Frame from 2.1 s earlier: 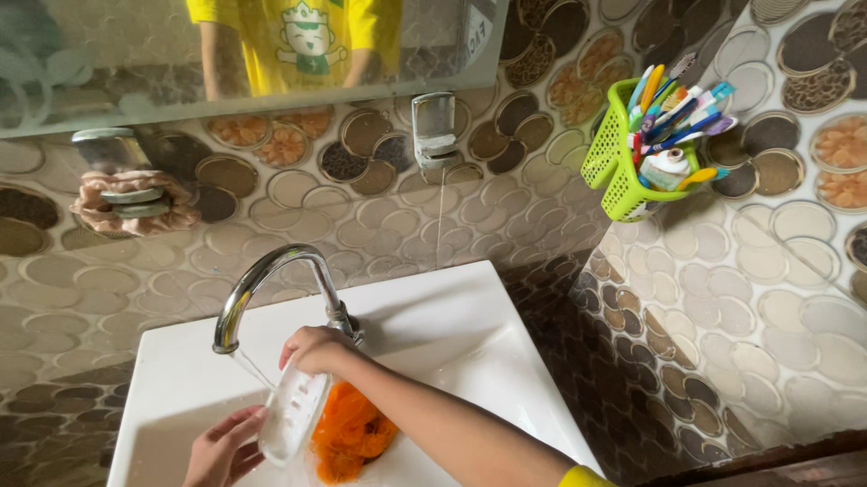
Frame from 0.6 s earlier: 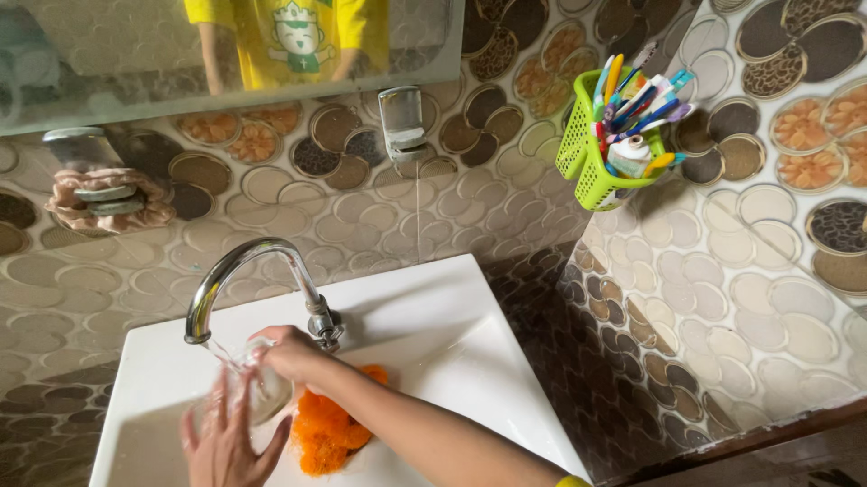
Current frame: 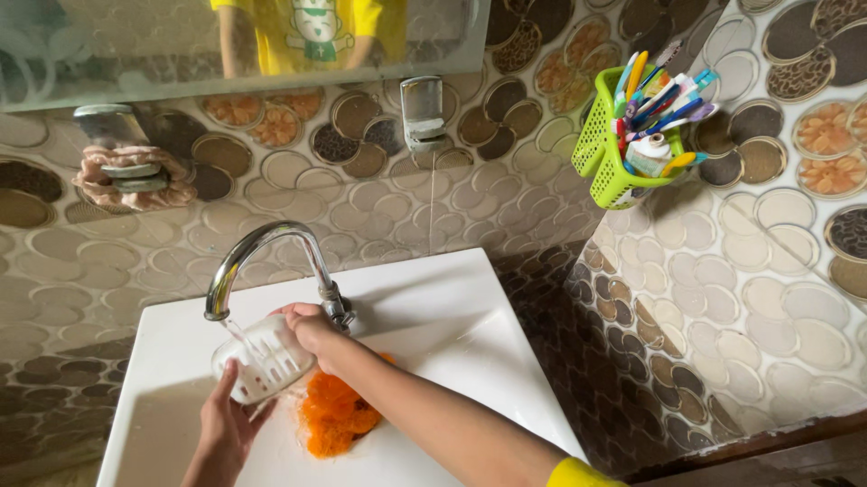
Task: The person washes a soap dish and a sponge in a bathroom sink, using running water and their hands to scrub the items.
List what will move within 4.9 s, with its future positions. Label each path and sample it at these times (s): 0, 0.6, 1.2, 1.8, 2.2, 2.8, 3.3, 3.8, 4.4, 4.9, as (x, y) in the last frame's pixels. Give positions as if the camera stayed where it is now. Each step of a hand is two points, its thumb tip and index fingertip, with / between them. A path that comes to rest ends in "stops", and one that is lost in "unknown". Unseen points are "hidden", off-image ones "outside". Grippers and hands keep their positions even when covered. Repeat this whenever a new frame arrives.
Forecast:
white slotted soap dish: (263, 360) (255, 381) (228, 388) (244, 421) (221, 402) (249, 398) (251, 395) (256, 382) (240, 365) (236, 366)
orange mesh scrubber: (339, 410) (339, 410) (339, 410) (312, 421) (298, 418) (295, 462) (320, 424) (330, 392) (293, 407) (251, 456)
chrome tap handle: (344, 319) (344, 319) (333, 332) (339, 339) stops
left hand: (228, 365)/(249, 367) (202, 372)/(201, 378) (188, 394)/(218, 386) (219, 414)/(232, 410) (193, 394)/(210, 389) (226, 390)/(247, 384) (230, 377)/(250, 371) (235, 365)/(255, 358) (217, 346)/(238, 338) (216, 353)/(241, 347)
right hand: (286, 310)/(267, 321) (281, 322)/(276, 321) (350, 324)/(357, 307) (311, 413)/(303, 397) (244, 398)/(247, 393) (204, 446)/(200, 417) (250, 379)/(251, 362) (267, 344)/(257, 336) (241, 337)/(237, 331) (242, 368)/(226, 364)

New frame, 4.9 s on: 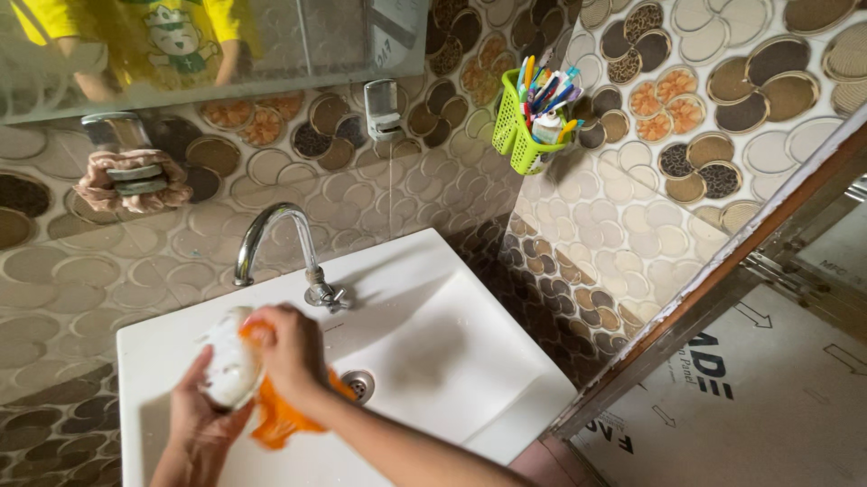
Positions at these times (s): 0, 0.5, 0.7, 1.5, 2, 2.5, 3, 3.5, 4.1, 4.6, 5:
white slotted soap dish: (230, 360) (221, 358) (245, 370) (228, 365) (237, 377) (257, 420) (280, 384) (265, 363) (294, 358) stops
orange mesh scrubber: (286, 402) (271, 429) (340, 327) (313, 405) (326, 443) (360, 429) (370, 368) (364, 370) (370, 373) (373, 373) (349, 382)
left hand: (209, 349)/(230, 343) (196, 350)/(220, 349) (223, 353)/(238, 346) (190, 379)/(207, 388) (226, 404)/(227, 393) (172, 400)/(213, 400) (288, 391)/(272, 372) (275, 387)/(255, 364) (294, 389)/(279, 359) (302, 385)/(289, 352) (295, 389)/(289, 358)
right hand: (261, 331)/(247, 329) (258, 351)/(240, 346) (269, 308)/(257, 303) (270, 348)/(278, 335) (297, 372)/(315, 362) (302, 404)/(303, 408) (324, 340)/(327, 317) (296, 359)/(280, 346) (319, 329)/(318, 314) (317, 317)/(315, 309) (320, 324)/(313, 312)

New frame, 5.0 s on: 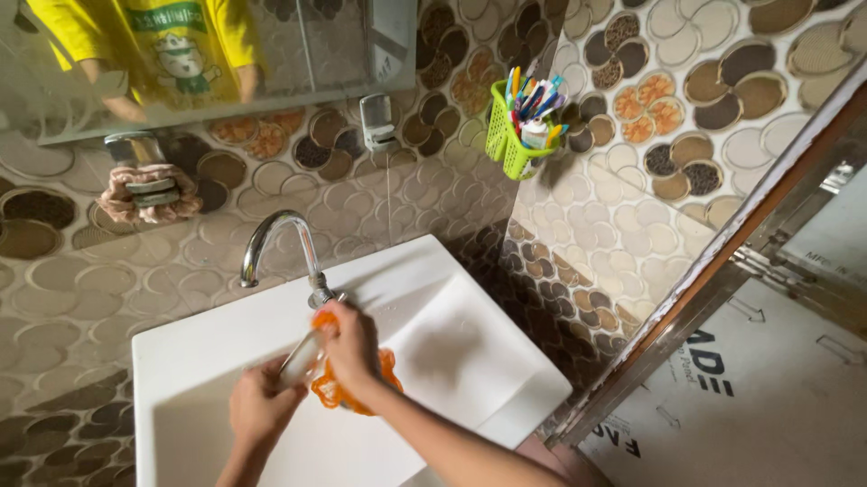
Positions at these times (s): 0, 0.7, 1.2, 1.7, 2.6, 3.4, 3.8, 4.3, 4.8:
white slotted soap dish: (301, 360) (304, 351) (293, 393) (305, 449) (273, 471) (256, 441) (270, 432) (284, 454) (280, 454)
orange mesh scrubber: (352, 381) (358, 379) (366, 403) (363, 438) (350, 450) (311, 434) (321, 428) (331, 475) (325, 476)
left hand: (302, 390)/(296, 362) (300, 378)/(295, 352) (290, 416)/(290, 393) (302, 466)/(301, 437) (289, 463)/(286, 465) (287, 462)/(280, 481) (294, 460)/(288, 478) stops
right hand: (325, 327)/(318, 316) (341, 318)/(327, 305) (343, 367)/(332, 354) (337, 403)/(331, 399) (289, 441)/(281, 429) (257, 470)/(229, 483) (275, 462)/(250, 472) (278, 433)/(259, 435) (271, 433)/(253, 431)

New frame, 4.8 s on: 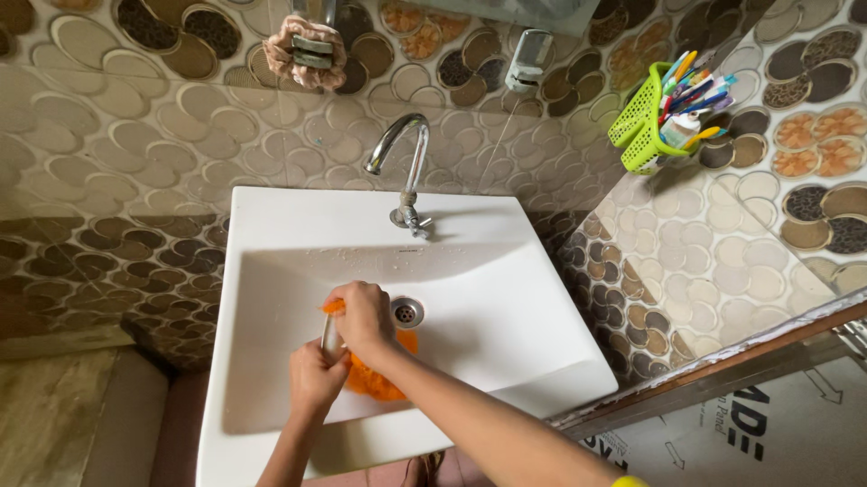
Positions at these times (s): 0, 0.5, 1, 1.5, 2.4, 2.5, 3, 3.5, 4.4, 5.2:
white slotted soap dish: (332, 334) (330, 314) (335, 315) (336, 314) (328, 337) (327, 340) (325, 305) (335, 312) (330, 338) (341, 336)
orange mesh scrubber: (377, 368) (388, 335) (392, 336) (391, 332) (383, 358) (377, 360) (384, 345) (380, 358) (372, 372) (378, 363)
right hand: (342, 311)/(327, 302) (336, 340)/(320, 336) (337, 345)/(317, 338) (340, 346)/(319, 341) (315, 331)/(302, 320) (330, 305)/(317, 298) (310, 338)/(299, 330) (329, 342)/(309, 330) (338, 303)/(319, 295) (352, 301)/(333, 296)

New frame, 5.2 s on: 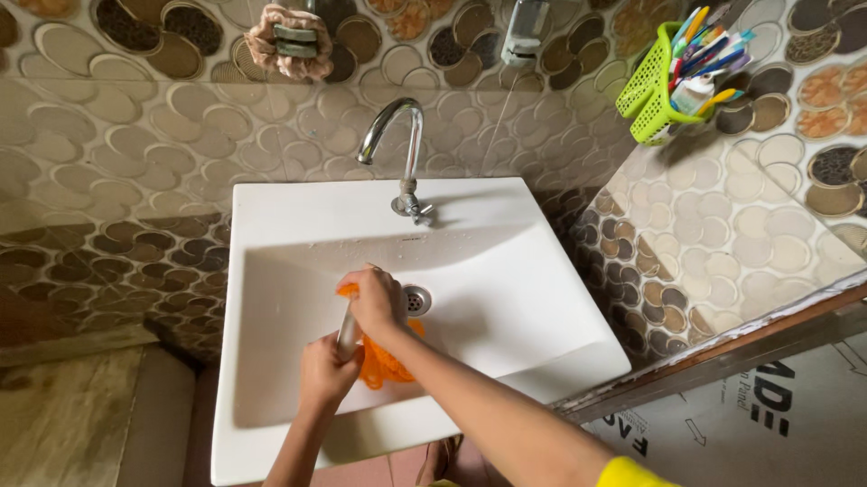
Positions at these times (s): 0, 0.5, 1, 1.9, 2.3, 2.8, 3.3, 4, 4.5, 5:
white slotted soap dish: (348, 331) (353, 311) (353, 326) (353, 358) (324, 321) (348, 267) (362, 277) (352, 268) (359, 241) (352, 239)
orange mesh scrubber: (385, 357) (384, 368) (401, 352) (394, 367) (402, 337) (422, 292) (454, 271) (510, 293) (493, 136) (477, 194)
left hand: (357, 351)/(342, 357) (346, 351)/(335, 356) (354, 349)/(347, 338) (353, 348)/(340, 336) (316, 311)/(322, 318) (336, 286)/(365, 271) (336, 271)/(348, 255) (314, 265)/(318, 258) (321, 237)/(329, 236) (322, 229)/(319, 237)
right hand: (355, 297)/(336, 293) (331, 340)/(320, 330) (354, 339)/(346, 327) (347, 321)/(344, 310) (349, 320)/(353, 297) (347, 309)/(338, 280) (380, 299)/(374, 277) (452, 359)/(440, 308) (458, 154)/(442, 138) (425, 137)/(424, 139)

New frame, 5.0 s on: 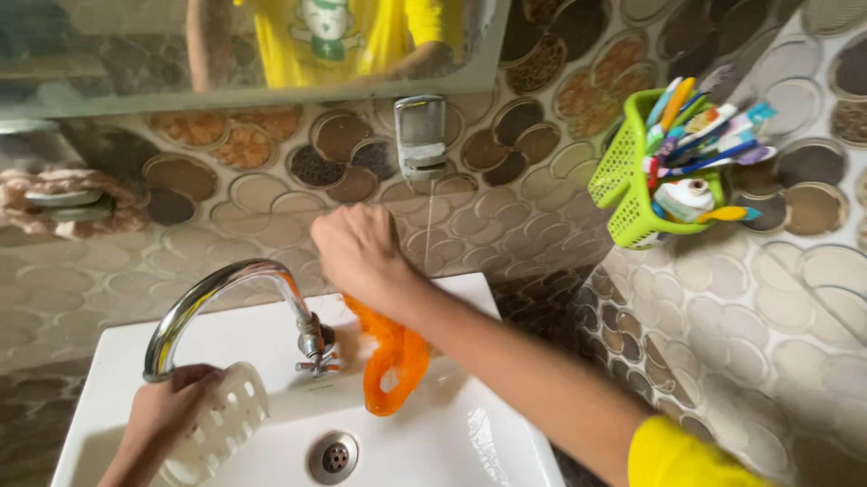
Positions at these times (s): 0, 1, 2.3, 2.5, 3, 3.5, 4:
white slotted soap dish: (217, 425) (208, 438) (170, 359) stops
left hand: (213, 376)/(218, 378) (238, 373)/(226, 371) (234, 414)/(281, 397) (183, 395)/(215, 377) (230, 356)/(230, 363) (199, 416)/(188, 379) (190, 352)/(203, 372)
right hand: (337, 249)/(339, 248) (239, 407)/(236, 367) (134, 395)/(146, 410) (160, 379)/(143, 419) (226, 376)/(195, 391) (227, 366)/(215, 377) (332, 351)/(331, 345)

